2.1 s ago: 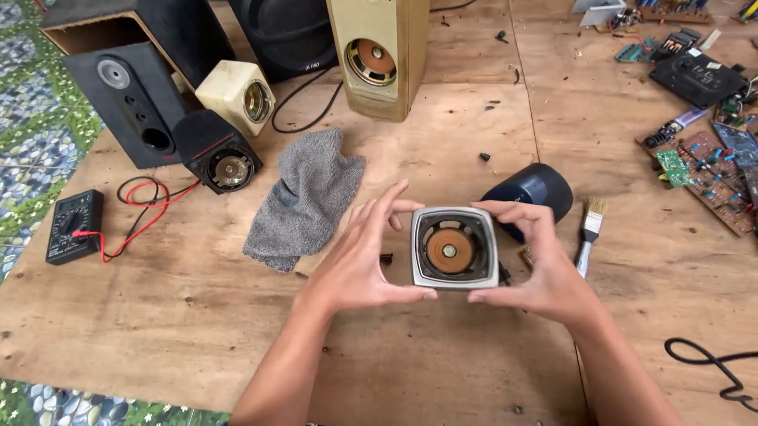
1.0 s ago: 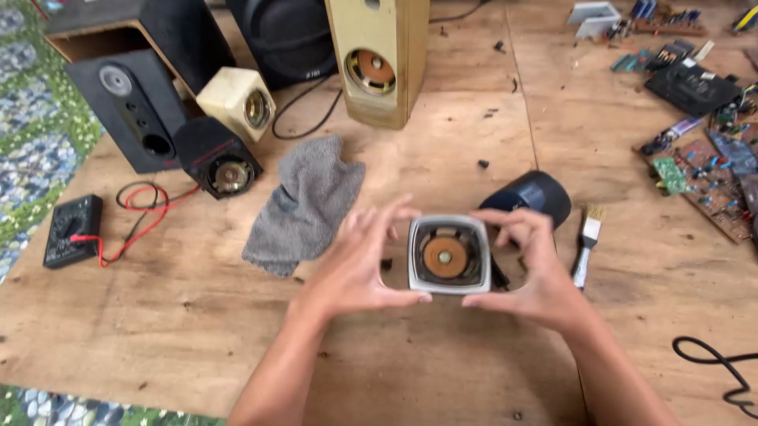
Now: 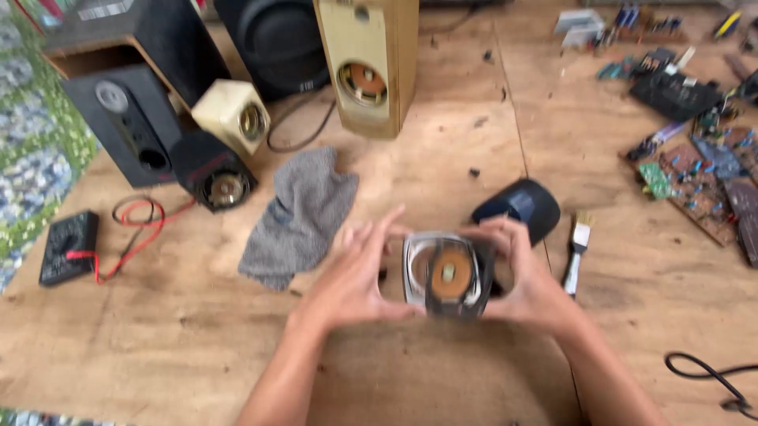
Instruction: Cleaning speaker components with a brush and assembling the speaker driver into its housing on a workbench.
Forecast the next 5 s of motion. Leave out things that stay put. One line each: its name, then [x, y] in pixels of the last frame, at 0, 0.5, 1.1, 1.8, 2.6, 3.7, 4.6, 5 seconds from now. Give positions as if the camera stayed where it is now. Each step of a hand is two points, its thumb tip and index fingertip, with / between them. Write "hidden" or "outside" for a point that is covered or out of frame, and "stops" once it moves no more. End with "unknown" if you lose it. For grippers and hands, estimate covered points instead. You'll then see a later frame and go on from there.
silver square speaker frame: [438, 270] [439, 271] [440, 276] [440, 273] [431, 270] [441, 181] [471, 203] [447, 225]
small black speaker driver with orange center: [452, 275] [443, 269] [442, 277] [435, 276] [426, 274] [439, 185] [472, 191] [448, 216]
left hand: [417, 320]/[403, 208] [413, 321]/[402, 216] [411, 327]/[403, 219] [411, 327]/[402, 217] [408, 319]/[386, 206] [349, 245]/[331, 185] [355, 249]/[340, 195] [358, 241]/[342, 194]
right hand: [456, 318]/[480, 227] [452, 319]/[475, 239] [458, 322]/[473, 241] [459, 321]/[485, 235] [447, 323]/[473, 232] [424, 227]/[492, 159] [452, 237]/[533, 157] [430, 260]/[494, 184]

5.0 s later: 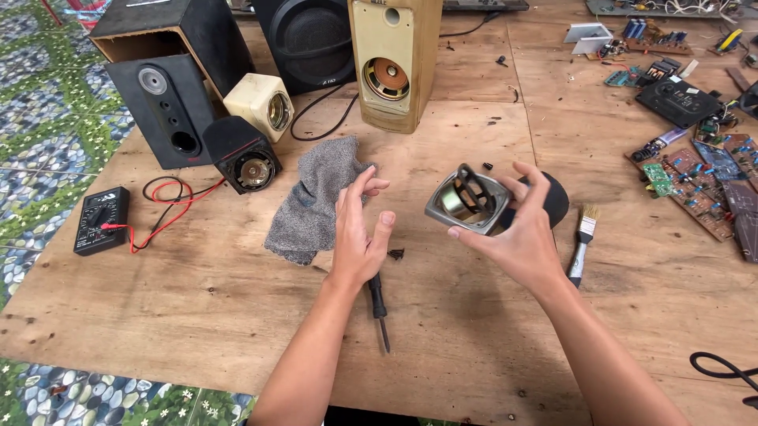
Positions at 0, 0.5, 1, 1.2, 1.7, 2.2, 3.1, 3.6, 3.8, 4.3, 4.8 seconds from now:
silver square speaker frame: [468, 204] [500, 176] [472, 213] [466, 212] [515, 211] [521, 225] [513, 194] [506, 190] [516, 182] [501, 182] [497, 182]
small black speaker driver with orange center: [469, 195] [502, 176] [476, 207] [465, 206] [517, 205] [525, 213] [514, 180] [507, 177] [537, 166] [558, 163] [546, 165]
left hand: [389, 212]/[374, 170] [377, 206]/[365, 165] [386, 207]/[371, 168] [384, 206]/[369, 167] [381, 205]/[367, 167] [382, 206]/[364, 167] [385, 208]/[365, 168] [385, 207]/[367, 167] [382, 205]/[362, 165] stops
right hand: [451, 235]/[512, 168] [483, 214]/[596, 139] [461, 249]/[532, 180] [456, 245]/[516, 173] [501, 245]/[583, 179] [505, 261]/[592, 195] [498, 230]/[575, 155] [491, 226]/[566, 150] [498, 221]/[591, 147] [494, 220]/[581, 152] [488, 216]/[583, 138]

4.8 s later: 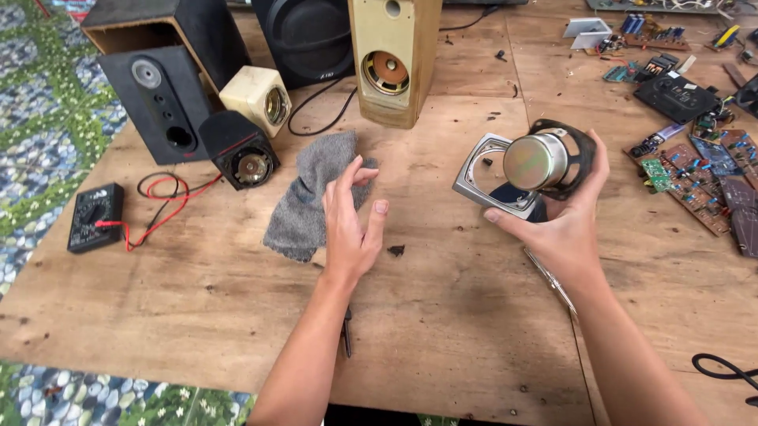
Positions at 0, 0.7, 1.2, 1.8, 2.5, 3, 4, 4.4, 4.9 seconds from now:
silver square speaker frame: [499, 178] [504, 183] [499, 190] [458, 219] [471, 216] [458, 245] [449, 250] stops
small black speaker driver with orange center: [548, 160] [528, 178] [511, 187] [463, 215] [466, 221] [456, 248] stops
black screwdriver: [347, 319] [347, 319] [347, 319] [347, 319] [347, 319] [347, 319] [347, 319] [392, 313] [526, 268]
left hand: [381, 202]/[360, 162] [380, 202]/[360, 161] [403, 223]/[378, 160] [440, 278]/[406, 168] [443, 276]/[398, 163] [434, 288]/[428, 190] [311, 210]/[318, 164] [327, 206]/[340, 170] [449, 264]/[426, 188]
right hand: [490, 212]/[586, 133] [503, 228]/[576, 140] [498, 238]/[567, 150] [456, 276]/[508, 167] [471, 260]/[510, 174] [462, 292]/[479, 200] [338, 362]/[331, 329] [388, 333]/[388, 319] [514, 279]/[519, 271]

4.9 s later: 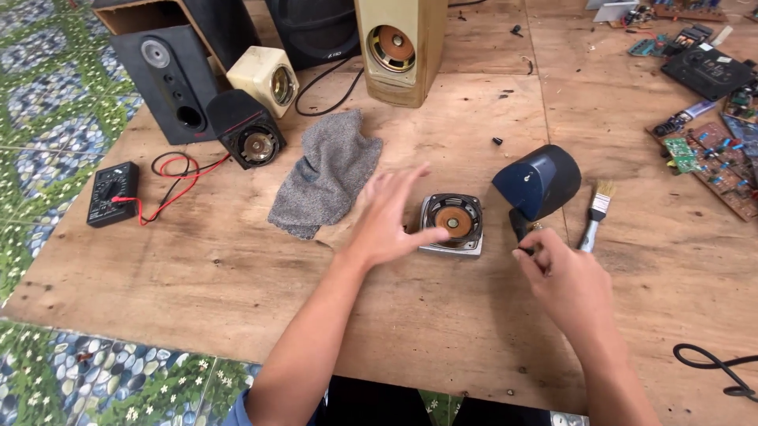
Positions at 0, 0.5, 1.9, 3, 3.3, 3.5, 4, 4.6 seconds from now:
silver square speaker frame: [451, 226] [453, 225] [435, 118] [487, 123] [484, 138] [488, 145] [480, 152] [507, 138]
small black speaker driver with orange center: [452, 221] [455, 221] [433, 125] [481, 129] [481, 144] [484, 151] [476, 157] [495, 153]
dark blue speaker housing: [538, 181] [539, 176] [510, 188] [499, 191] [485, 199] [487, 197] [485, 199] [497, 196]
black screwdriver: [525, 241] [430, 244] stops
left hand: [450, 241]/[429, 164] [459, 251]/[459, 188] [450, 154]/[388, 50] [499, 163]/[455, 40] [489, 182]/[445, 74] [495, 187]/[446, 78] [491, 197]/[447, 92] [470, 189]/[525, 111]
right hand: [520, 259]/[526, 251] [518, 199]/[576, 144] [490, 222]/[532, 164] [484, 226]/[523, 173] [467, 237]/[510, 177] [462, 236]/[512, 176] [459, 237]/[507, 180] [462, 230]/[520, 175]

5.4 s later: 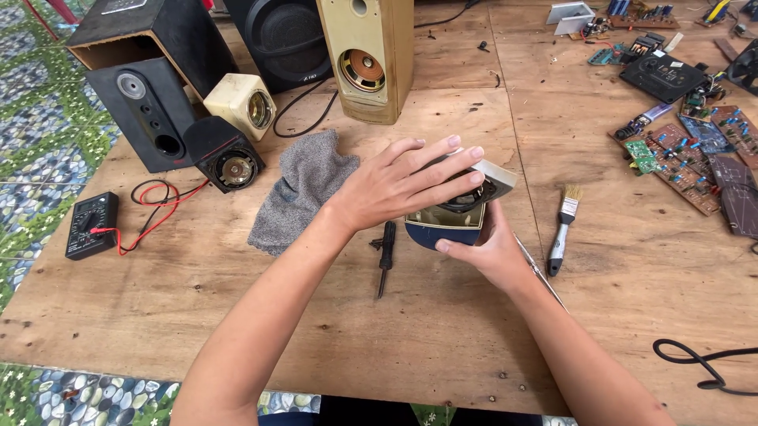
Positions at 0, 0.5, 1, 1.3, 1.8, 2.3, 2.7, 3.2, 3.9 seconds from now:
silver square speaker frame: [476, 173] [466, 178] [466, 152] [479, 154] [463, 148] [457, 146] [448, 143] [472, 162] [469, 176]
small black speaker driver with orange center: [464, 192] [455, 195] [459, 171] [469, 173] [455, 160] [451, 153] [451, 160] [460, 163] [457, 174]
dark blue speaker housing: [445, 220] [452, 229] [451, 220] [453, 219] [449, 213] [457, 206] [445, 214] [449, 220] [452, 232]
left hand: [446, 176]/[485, 174] [445, 188]/[475, 189] [443, 169]/[467, 159] [454, 169]/[484, 163] [447, 201]/[458, 97] [468, 188]/[421, 68] [404, 152]/[484, 120] [439, 161]/[495, 179] [433, 174]/[488, 204]
right hand: [437, 252]/[470, 185] [451, 246]/[457, 199] [446, 243]/[461, 192] [446, 245]/[466, 192] [437, 246]/[475, 184] [446, 229]/[482, 181] [436, 237]/[469, 188] [444, 247]/[463, 196] [447, 253]/[452, 208]

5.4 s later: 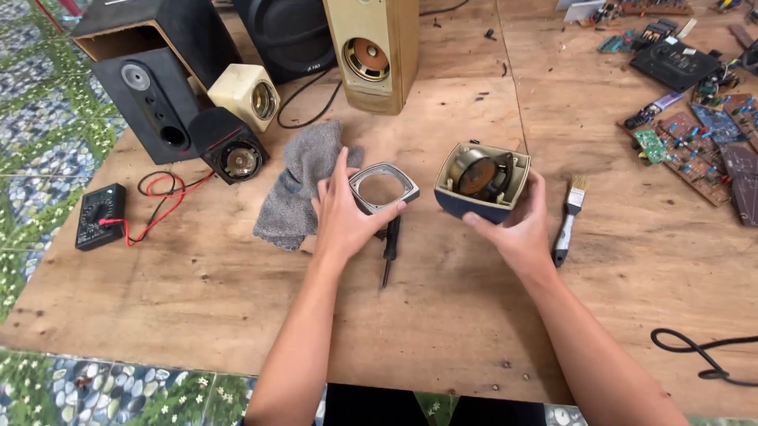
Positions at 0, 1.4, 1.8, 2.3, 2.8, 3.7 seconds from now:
small black speaker driver with orange center: [481, 176] [417, 196] [441, 199] [453, 199] [463, 204] [463, 204]
dark blue speaker housing: [482, 186] [511, 170] [513, 160] [505, 157] [511, 166] [508, 167]
left hand: [405, 211]/[345, 149] [422, 209]/[415, 180] [427, 224]/[436, 216] [465, 223]/[440, 177] [379, 184]/[351, 158] [406, 214]/[380, 215]
right hand: [462, 220]/[513, 166] [489, 193]/[554, 151] [506, 205]/[535, 132] [509, 178]/[524, 152] [528, 175]/[538, 147] [535, 172]/[532, 146]

